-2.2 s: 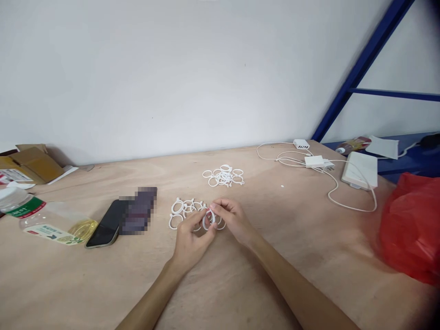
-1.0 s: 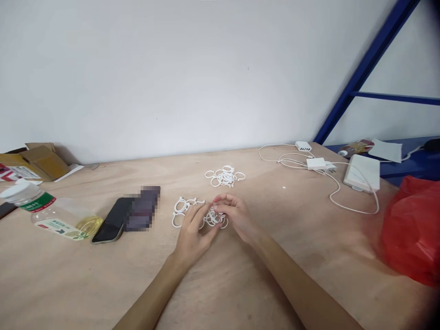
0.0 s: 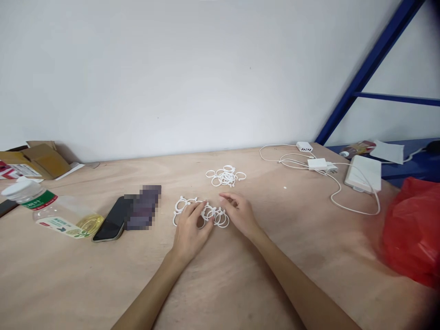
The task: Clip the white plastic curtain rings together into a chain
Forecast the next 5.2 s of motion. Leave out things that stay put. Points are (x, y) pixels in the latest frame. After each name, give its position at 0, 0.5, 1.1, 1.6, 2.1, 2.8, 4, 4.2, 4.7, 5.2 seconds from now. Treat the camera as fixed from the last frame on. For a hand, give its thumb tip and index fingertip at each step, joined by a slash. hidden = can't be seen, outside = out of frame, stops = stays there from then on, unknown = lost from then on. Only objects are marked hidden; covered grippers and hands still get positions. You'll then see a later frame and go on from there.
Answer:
white plastic curtain ring: hidden (216, 182) (223, 189) (226, 197) (227, 199) (210, 214) (217, 219) (217, 218) (215, 219) hidden
left hand: (211, 216)/(209, 202) (210, 215)/(211, 203) (211, 217)/(213, 205) (229, 238)/(237, 223) (212, 215)/(214, 206) (215, 215)/(217, 210) (202, 209)/(200, 198) (224, 225)/(219, 208) (221, 222)/(221, 210) (212, 220)/(214, 205)
right hand: (222, 200)/(218, 196) (216, 192)/(215, 186) (222, 193)/(222, 195) (226, 197)/(227, 200) (227, 200)/(227, 207) (215, 216)/(215, 211) (217, 206)/(212, 210) (217, 205)/(213, 210) (217, 206)/(215, 213) (224, 197)/(223, 186)

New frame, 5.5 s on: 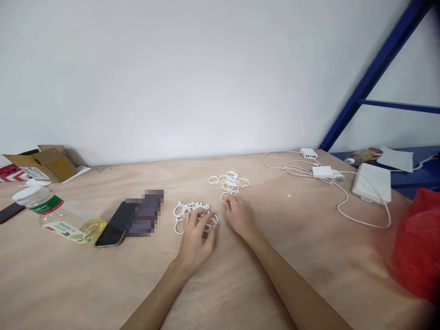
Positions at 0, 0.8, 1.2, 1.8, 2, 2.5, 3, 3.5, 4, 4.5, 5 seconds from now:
white plastic curtain ring: (225, 197) (213, 216) (209, 221) hidden hidden hidden hidden hidden hidden hidden hidden
white plastic curtain ring: hidden hidden hidden (238, 190) (237, 190) (237, 195) (216, 218) (212, 223) hidden hidden hidden
white plastic curtain ring: hidden hidden hidden hidden hidden hidden hidden hidden (238, 192) (243, 192) (214, 207)
left hand: (213, 226)/(216, 214) (215, 219)/(216, 215) (218, 225)/(214, 213) (213, 227)/(212, 213) (213, 225)/(213, 213) (212, 224)/(213, 213) (219, 227)/(214, 210) (215, 226)/(215, 220) (207, 223)/(204, 203) (209, 221)/(208, 208) (209, 219)/(208, 206)
right hand: (226, 202)/(224, 204) (217, 216)/(219, 212) (212, 211)/(212, 215) (234, 200)/(235, 190) (232, 201)/(235, 192) (244, 191)/(241, 193) (221, 201)/(218, 209) (215, 210)/(213, 214) (234, 204)/(235, 195) (246, 191)/(244, 194) (221, 212)/(219, 217)

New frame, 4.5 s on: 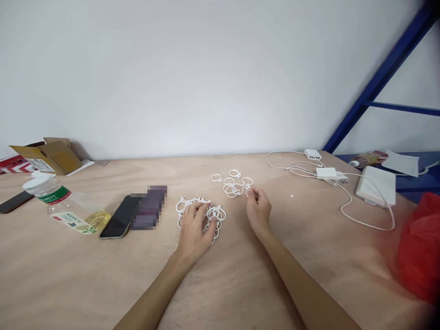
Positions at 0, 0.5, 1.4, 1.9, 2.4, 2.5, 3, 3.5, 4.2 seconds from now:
white plastic curtain ring: (247, 190) (218, 203) (212, 219) (215, 214) hidden hidden hidden hidden hidden
white plastic curtain ring: hidden hidden hidden hidden (234, 196) (237, 194) (227, 196) (265, 193) (262, 183)
white plastic curtain ring: hidden hidden hidden hidden (241, 193) (245, 195) (230, 196) (265, 199) (270, 183)
left hand: (212, 217)/(212, 204) (213, 214)/(211, 202) (217, 219)/(219, 222) (216, 218)/(215, 209) (211, 216)/(211, 203) (211, 216)/(211, 204) (213, 214)/(214, 207) (213, 215)/(216, 210) (213, 215)/(217, 211)
right hand: (250, 189)/(248, 192) (225, 208)/(223, 213) (213, 208)/(211, 216) (221, 203)/(218, 206) (235, 202)/(232, 201) (237, 197)/(233, 198) (221, 199)/(225, 204) (274, 180)/(273, 195) (266, 183)/(264, 189)

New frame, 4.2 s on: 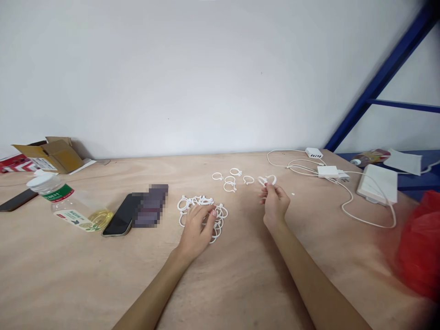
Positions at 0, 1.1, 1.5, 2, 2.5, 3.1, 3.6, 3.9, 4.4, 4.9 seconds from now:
white plastic curtain ring: (263, 182) (259, 190) (234, 189) (208, 205) (212, 217) hidden hidden hidden hidden hidden
white plastic curtain ring: (271, 181) (280, 187) (265, 190) (265, 190) (265, 190) (265, 190) (255, 189) (213, 208) (212, 213) (211, 212)
left hand: (214, 212)/(218, 209) (215, 213)/(219, 211) (215, 212)/(218, 208) (215, 212)/(211, 204) (219, 220)/(217, 205) (215, 219)/(214, 204) (217, 218)/(216, 203) (218, 216)/(212, 198) (217, 215)/(210, 205) (218, 215)/(210, 208)
right hand: (268, 181)/(265, 187) (258, 193)/(256, 194) (236, 196)/(233, 202) (223, 207)/(217, 202) (217, 205)/(212, 207) (234, 195)/(231, 195) (251, 195)/(248, 196) (222, 202)/(220, 210) (222, 203)/(219, 204) (220, 203)/(221, 208)

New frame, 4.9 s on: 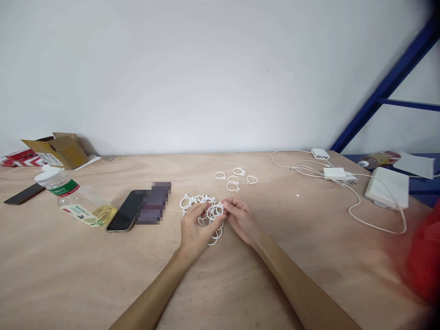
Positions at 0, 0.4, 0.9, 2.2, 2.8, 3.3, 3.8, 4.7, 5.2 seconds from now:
white plastic curtain ring: (232, 186) (232, 186) (232, 195) (218, 211) hidden hidden hidden hidden hidden
white plastic curtain ring: (232, 179) (232, 179) (234, 188) (233, 190) (233, 190) (237, 195) (235, 192) (216, 209) (216, 218)
left hand: (221, 214)/(213, 207) (219, 213)/(211, 200) (217, 212)/(213, 201) (220, 216)/(218, 206) (215, 212)/(215, 201) (213, 211)/(216, 199) (216, 210)/(214, 197) (219, 214)/(216, 203) (223, 220)/(220, 210)
right hand: (224, 203)/(224, 207) (239, 194)/(236, 193) (239, 198)/(234, 197) (225, 205)/(222, 206) (230, 199)/(225, 199) (238, 200)/(236, 199) (225, 201)/(225, 204) (222, 199)/(219, 205) (220, 203)/(218, 211)

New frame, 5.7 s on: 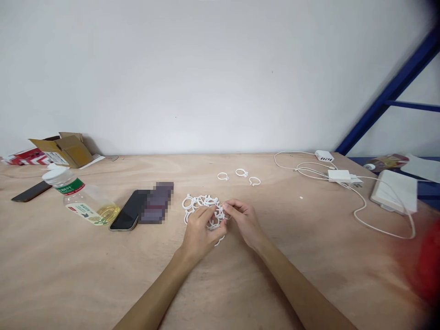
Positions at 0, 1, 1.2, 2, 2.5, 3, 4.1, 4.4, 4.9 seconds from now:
white plastic curtain ring: (254, 181) (255, 180) (260, 185) (230, 216) (224, 218) (223, 226) hidden hidden hidden
left hand: (221, 219)/(222, 211) (221, 220)/(229, 208) (221, 220)/(229, 209) (227, 224)/(227, 205) (232, 222)/(222, 212) (231, 225)/(214, 229) (222, 217)/(216, 212) (221, 218)/(216, 204) (224, 215)/(218, 204)
right hand: (226, 202)/(224, 207) (250, 193)/(254, 183) (254, 193)/(254, 187) (230, 210)/(227, 213) (234, 205)/(227, 206) (228, 210)/(227, 214) (234, 191)/(233, 191) (228, 181)/(231, 177) (225, 179)/(230, 177)

